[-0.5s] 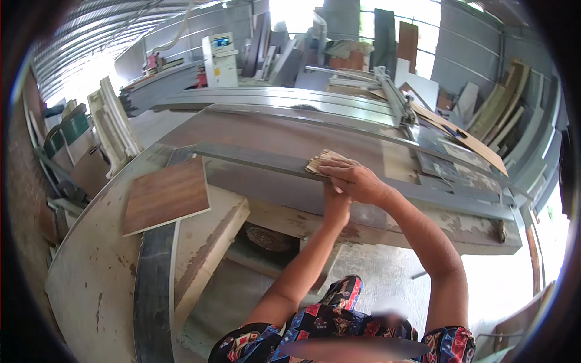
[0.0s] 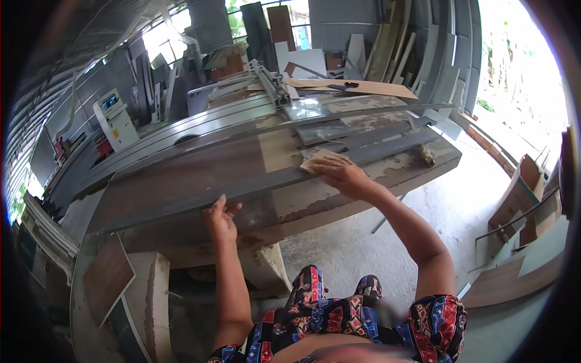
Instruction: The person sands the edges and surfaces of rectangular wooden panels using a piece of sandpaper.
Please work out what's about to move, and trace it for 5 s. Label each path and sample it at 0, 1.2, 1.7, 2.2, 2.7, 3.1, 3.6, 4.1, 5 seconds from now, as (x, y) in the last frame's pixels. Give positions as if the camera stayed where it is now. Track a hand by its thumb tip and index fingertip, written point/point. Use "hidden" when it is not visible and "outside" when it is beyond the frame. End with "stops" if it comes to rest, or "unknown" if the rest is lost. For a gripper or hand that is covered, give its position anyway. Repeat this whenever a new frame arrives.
long gray wooden strip: (234, 193) (235, 194) (243, 189) (240, 180) (241, 176) (244, 172) (228, 171) (205, 158) (214, 193)
folded tan sandpaper: (318, 162) (428, 133) (432, 134) (427, 147) (397, 127) (385, 124) (374, 125) (345, 107) (263, 172)
left hand: (221, 196)/(221, 195) (213, 201)/(213, 198) (223, 196)/(221, 193) (226, 181)/(224, 184) (228, 174)/(225, 179) (230, 173)/(228, 178) (206, 173)/(207, 177) (162, 169)/(162, 183) (183, 180)/(175, 184)
right hand: (324, 177)/(315, 166) (423, 135)/(429, 133) (430, 142)/(431, 139) (432, 133)/(425, 120) (391, 143)/(388, 133) (380, 141)/(380, 134) (361, 138)/(360, 135) (312, 132)/(312, 131) (239, 190)/(240, 186)

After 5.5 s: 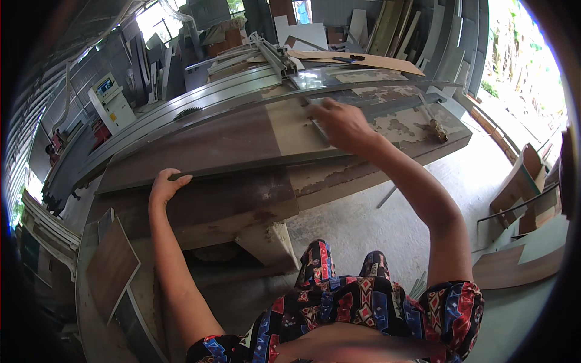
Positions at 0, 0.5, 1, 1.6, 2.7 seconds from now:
long gray wooden strip: (207, 172) (217, 179) (237, 176) (213, 172) (220, 179)
folded tan sandpaper: (314, 111) (379, 141) (366, 143) (392, 126) (390, 128)
left hand: (191, 177)/(178, 174) (218, 190)/(202, 166) (291, 178)/(283, 160) (247, 170)/(245, 157) (263, 92)/(268, 95)
right hand: (327, 124)/(313, 114) (380, 150)/(391, 113) (373, 153)/(369, 138) (394, 132)/(391, 123) (394, 136)/(392, 127)

